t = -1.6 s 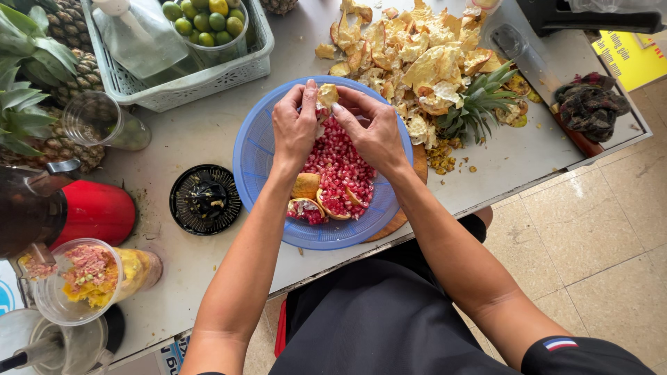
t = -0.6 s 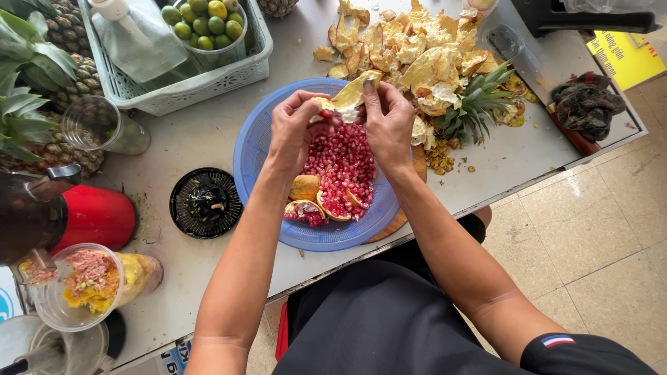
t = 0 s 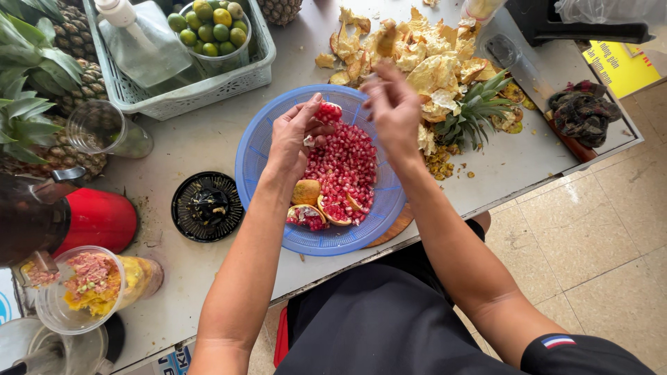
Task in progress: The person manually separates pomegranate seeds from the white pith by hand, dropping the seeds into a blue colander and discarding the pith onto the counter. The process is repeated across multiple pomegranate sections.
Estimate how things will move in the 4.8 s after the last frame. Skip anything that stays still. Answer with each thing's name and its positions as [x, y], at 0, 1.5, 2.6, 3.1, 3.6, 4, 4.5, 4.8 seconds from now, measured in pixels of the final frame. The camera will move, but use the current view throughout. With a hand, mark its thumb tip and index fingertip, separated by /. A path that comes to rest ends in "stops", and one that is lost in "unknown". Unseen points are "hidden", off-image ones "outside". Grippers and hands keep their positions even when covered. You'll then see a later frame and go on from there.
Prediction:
left hand: [317, 99]/[323, 105] [320, 113]/[312, 100] [313, 110]/[318, 100] [309, 110]/[317, 101] [317, 112]/[319, 101] [313, 111]/[322, 98] [311, 110]/[320, 98] [317, 111]/[320, 97]
right hand: [371, 80]/[381, 59] [341, 109]/[338, 111] [344, 104]/[333, 108] [345, 102]/[334, 104] [342, 105]/[336, 107] [347, 100]/[338, 107] [346, 103]/[336, 109] [345, 102]/[340, 100]

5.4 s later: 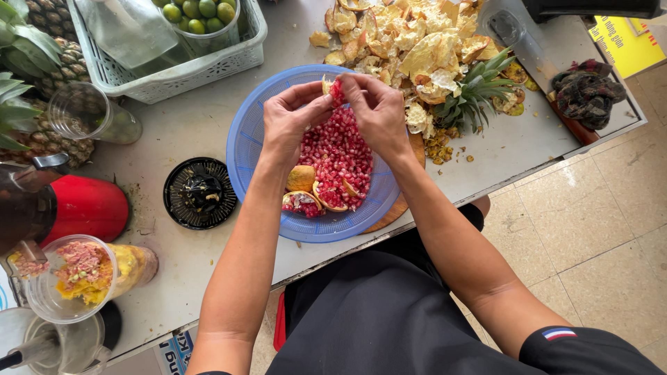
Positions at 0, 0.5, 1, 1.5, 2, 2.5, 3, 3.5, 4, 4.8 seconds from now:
small pomegranate section: [331, 89] [334, 93] [330, 92] [328, 92] [333, 92] [335, 91] [330, 91] [325, 87] [316, 86] [315, 85]
left hand: [329, 98]/[327, 85] [340, 104]/[334, 87] [335, 103]/[329, 83] [332, 101]/[327, 83] [328, 100]/[327, 79] [328, 96]/[329, 82] [323, 94]/[326, 80] [319, 91]/[321, 78] [307, 85]/[308, 68] [305, 86]/[306, 70]
right hand: [345, 84]/[338, 81] [342, 86]/[336, 76] [341, 90]/[335, 83] [338, 90]/[335, 88] [348, 81]/[337, 87] [345, 83]/[338, 88] [342, 87]/[338, 85] [340, 92]/[333, 93] [346, 88]/[339, 82] [339, 95]/[333, 93]

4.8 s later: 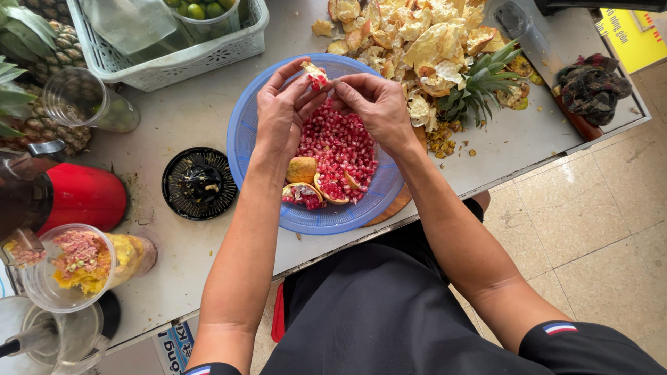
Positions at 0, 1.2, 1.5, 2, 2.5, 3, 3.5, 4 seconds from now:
small pomegranate section: [316, 76] [329, 82] [329, 82] [317, 97] [316, 109] stops
left hand: [306, 77]/[306, 61] [326, 88]/[329, 80] [325, 87]/[326, 80] [309, 80]/[322, 83] [328, 85]/[331, 76] [333, 86]/[337, 79] [331, 86]/[336, 81] [328, 81]/[336, 77]
right hand: [340, 87]/[334, 84] [341, 75]/[334, 75] [349, 74]/[334, 72] [337, 93]/[350, 42] [341, 94]/[353, 41] [344, 80]/[342, 78] stops

